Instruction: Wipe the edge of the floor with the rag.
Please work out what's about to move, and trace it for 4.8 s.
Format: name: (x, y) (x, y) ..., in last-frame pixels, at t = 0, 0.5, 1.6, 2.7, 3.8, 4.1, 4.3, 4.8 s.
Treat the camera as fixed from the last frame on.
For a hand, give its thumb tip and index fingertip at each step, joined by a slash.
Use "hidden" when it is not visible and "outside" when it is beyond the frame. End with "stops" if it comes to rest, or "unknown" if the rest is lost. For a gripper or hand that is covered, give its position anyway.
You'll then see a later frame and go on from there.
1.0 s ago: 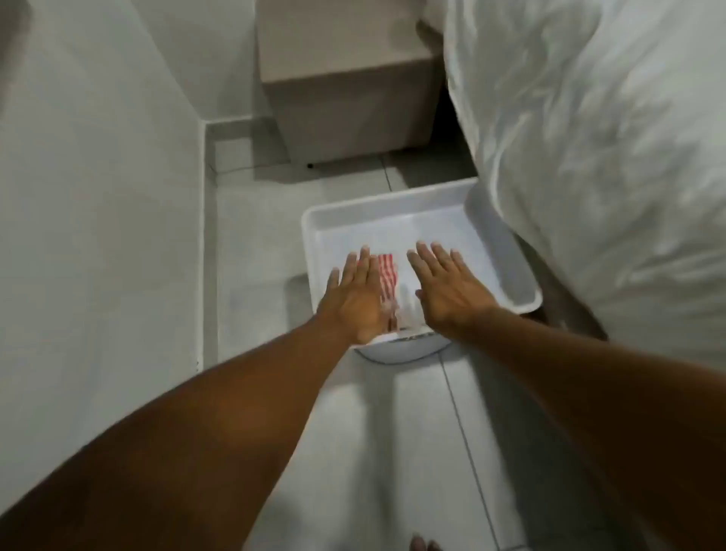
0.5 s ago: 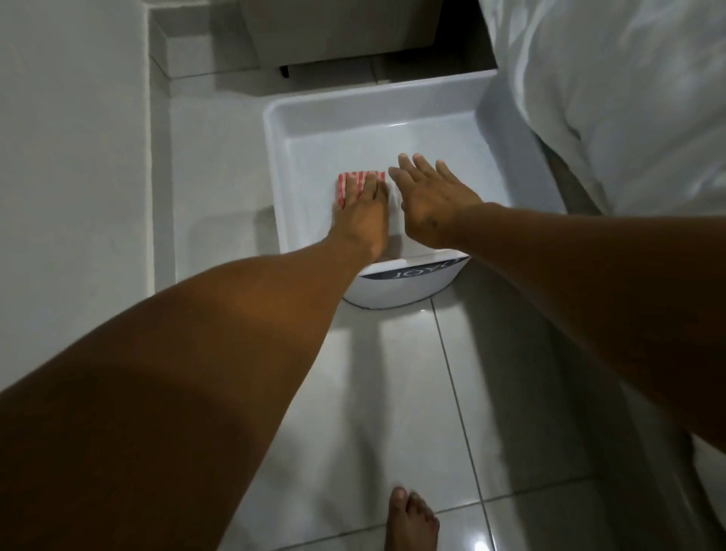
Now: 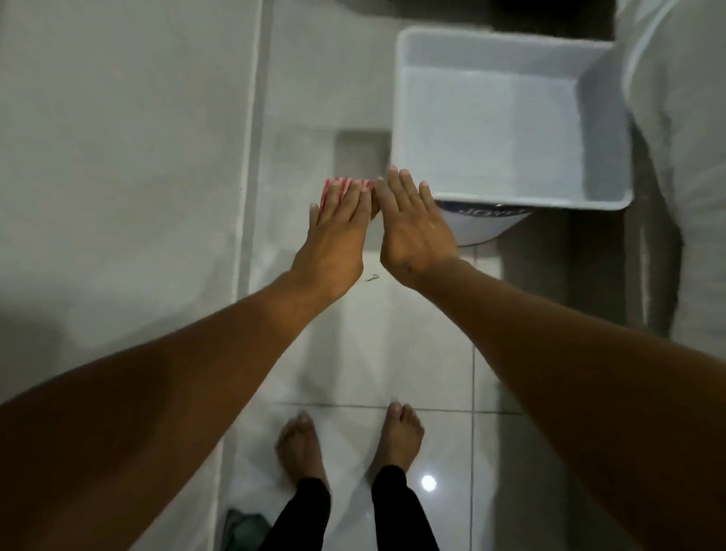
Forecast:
red and white striped rag: (347, 200) (272, 325) (262, 320) (266, 270) (275, 198) (272, 179) (269, 222) (270, 192)
left hand: (347, 243)/(358, 176) (274, 345)/(278, 327) (265, 330)/(270, 308) (274, 288)/(270, 256) (283, 211)/(294, 183) (279, 193)/(283, 165) (277, 241)/(277, 210) (276, 206)/(278, 176)
right hand: (396, 226)/(383, 171) (322, 304)/(316, 278) (315, 295)/(325, 261) stops

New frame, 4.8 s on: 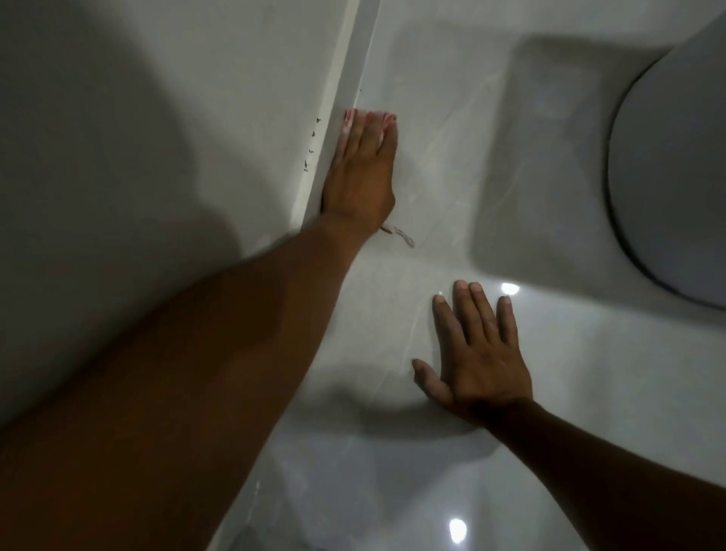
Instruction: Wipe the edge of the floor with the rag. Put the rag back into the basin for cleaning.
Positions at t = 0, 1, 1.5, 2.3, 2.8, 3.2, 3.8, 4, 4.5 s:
red and white striped rag: (365, 143) (377, 128) (363, 148) (369, 154) (333, 284) (314, 356) (300, 409) (304, 411) hidden
left hand: (371, 172)/(386, 114) (379, 160)/(406, 107) (366, 177)/(388, 116) (376, 185)/(390, 127) (334, 323)/(351, 269) (320, 388)/(332, 337) (296, 459)/(322, 398) (298, 469)/(326, 403) unknown
right hand: (417, 357)/(443, 294) (419, 358)/(445, 295) (419, 358)/(445, 295) (418, 357)/(445, 295) (421, 357)/(447, 294) (419, 357)/(446, 293) (418, 359)/(444, 294) (442, 381)/(469, 320) unknown

